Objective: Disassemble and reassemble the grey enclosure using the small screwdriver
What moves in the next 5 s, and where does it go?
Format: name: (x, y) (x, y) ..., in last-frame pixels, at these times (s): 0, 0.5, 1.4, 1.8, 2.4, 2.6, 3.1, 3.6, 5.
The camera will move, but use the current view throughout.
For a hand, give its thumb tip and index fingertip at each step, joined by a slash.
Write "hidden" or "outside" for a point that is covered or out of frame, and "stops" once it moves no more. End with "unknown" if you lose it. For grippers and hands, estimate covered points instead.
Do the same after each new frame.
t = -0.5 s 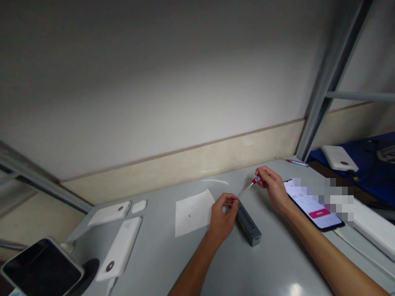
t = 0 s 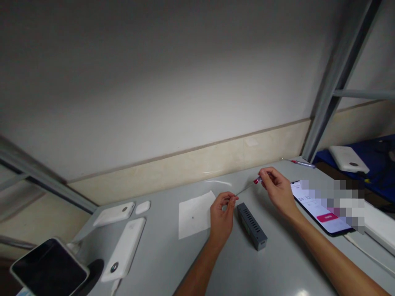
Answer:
grey vented enclosure: (252, 226) (252, 226) (258, 228) (258, 225) (255, 229) (253, 233) (243, 216) (245, 223) (256, 229)
small screwdriver with red and clear handle: (255, 182) (248, 181) (260, 182) (252, 187) (245, 197) (252, 190) (236, 211) (243, 202) (256, 190)
left hand: (234, 195)/(235, 196) (232, 193)/(232, 196) (250, 217)/(250, 208) (252, 217)/(251, 209) (251, 218)/(251, 210) (252, 219)/(252, 208) (240, 213)/(243, 201) (244, 212)/(243, 198) (249, 211)/(245, 209)
right hand: (259, 171)/(258, 176) (253, 179)/(257, 168) (264, 174)/(269, 166) (254, 182)/(256, 172) (247, 193)/(246, 186) (255, 186)/(257, 177) (235, 214)/(231, 213) (246, 196)/(247, 191) (260, 182)/(262, 175)

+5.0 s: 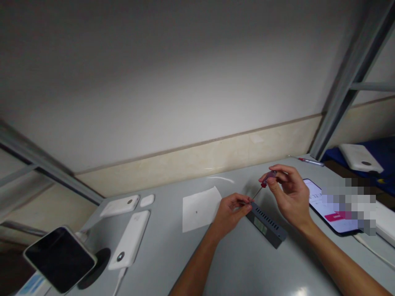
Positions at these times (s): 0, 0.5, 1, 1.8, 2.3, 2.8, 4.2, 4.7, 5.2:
left hand: (255, 207)/(250, 205) (256, 211)/(251, 204) (259, 217)/(259, 203) (258, 215)/(257, 206) (256, 212)/(251, 207) (255, 210)/(251, 207) (254, 207)/(248, 204) (256, 210)/(251, 208) (258, 211)/(253, 209)
right hand: (267, 179)/(270, 171) (259, 183)/(258, 166) (258, 183)/(255, 168) (260, 183)/(258, 169) (261, 183)/(261, 168) (262, 181)/(263, 167) (264, 182)/(267, 170) (261, 183)/(261, 170) (262, 183)/(263, 170)

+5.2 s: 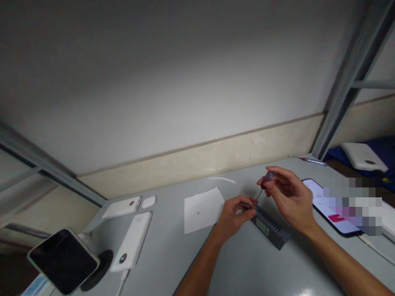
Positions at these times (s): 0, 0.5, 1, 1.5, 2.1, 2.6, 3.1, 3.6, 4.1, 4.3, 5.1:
left hand: (260, 212)/(255, 210) (259, 212)/(253, 210) (259, 211)/(253, 210) (258, 212)/(254, 212) (255, 213)/(254, 211) (255, 211)/(255, 211) (256, 212)/(254, 211) (255, 210)/(255, 210) stops
right hand: (263, 183)/(265, 170) (263, 184)/(264, 171) (262, 184)/(263, 172) (261, 186)/(260, 172) (259, 188)/(257, 174) (258, 188)/(256, 175) (259, 187)/(258, 174) (260, 188)/(259, 175) (259, 187)/(258, 175) (258, 188)/(256, 176) (258, 188)/(259, 177)

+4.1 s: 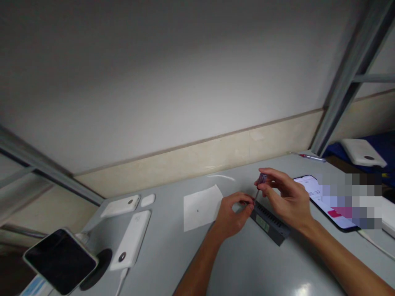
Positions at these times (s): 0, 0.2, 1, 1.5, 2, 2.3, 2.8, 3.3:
small screwdriver with red and clear handle: (259, 187) (258, 189) (259, 188) (259, 190) (259, 188) (259, 188) (257, 193) (256, 197)
right hand: (259, 184)/(257, 172) (258, 185)/(256, 173) (258, 185)/(259, 174) (257, 187)/(259, 180) (258, 183)/(258, 177) (258, 180)/(256, 177) (255, 189)/(266, 184) (256, 196)/(262, 191)

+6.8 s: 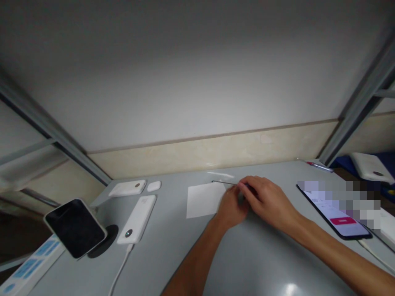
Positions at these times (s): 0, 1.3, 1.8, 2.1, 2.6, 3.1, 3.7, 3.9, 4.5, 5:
small screwdriver with red and clear handle: (235, 184) (251, 178) (252, 179) (252, 180) (253, 180) (255, 179) (255, 177) (255, 177) (256, 173) (256, 170)
left hand: (250, 199)/(254, 189) (233, 180)/(233, 179) (232, 181)/(232, 181) (232, 183)/(232, 184) (233, 184)/(234, 186) (234, 184)/(235, 186) (236, 183)/(238, 186) stops
right hand: (240, 185)/(239, 190) (255, 177)/(251, 181) (255, 178)/(251, 181) (255, 178)/(251, 181) (256, 178)/(251, 178) (257, 178)/(255, 179) (259, 174)/(259, 177) (258, 174)/(258, 178) (261, 169)/(261, 170) (265, 162)/(261, 148)

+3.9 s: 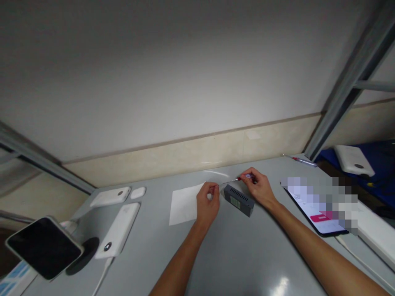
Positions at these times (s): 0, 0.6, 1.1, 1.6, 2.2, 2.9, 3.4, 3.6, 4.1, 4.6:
small screwdriver with red and clear handle: (238, 179) (237, 176) (232, 176) (231, 178) (253, 184) (251, 185) stops
left hand: (217, 186)/(220, 189) (218, 187)/(221, 188) (216, 190)/(220, 189) (226, 194)/(228, 195) (233, 197)/(234, 198) (231, 194)/(229, 194) (236, 196)/(232, 195) (236, 197)/(232, 196) (233, 195)/(231, 194) (233, 193)/(229, 195)
right hand: (240, 176)/(241, 179) (241, 172)/(243, 172) (239, 168)/(238, 152) (227, 180)/(229, 166) (257, 177)/(266, 172) (254, 178)/(262, 175) (255, 179)/(263, 174) (256, 179)/(264, 174) (252, 182)/(259, 178) (250, 184)/(255, 180)

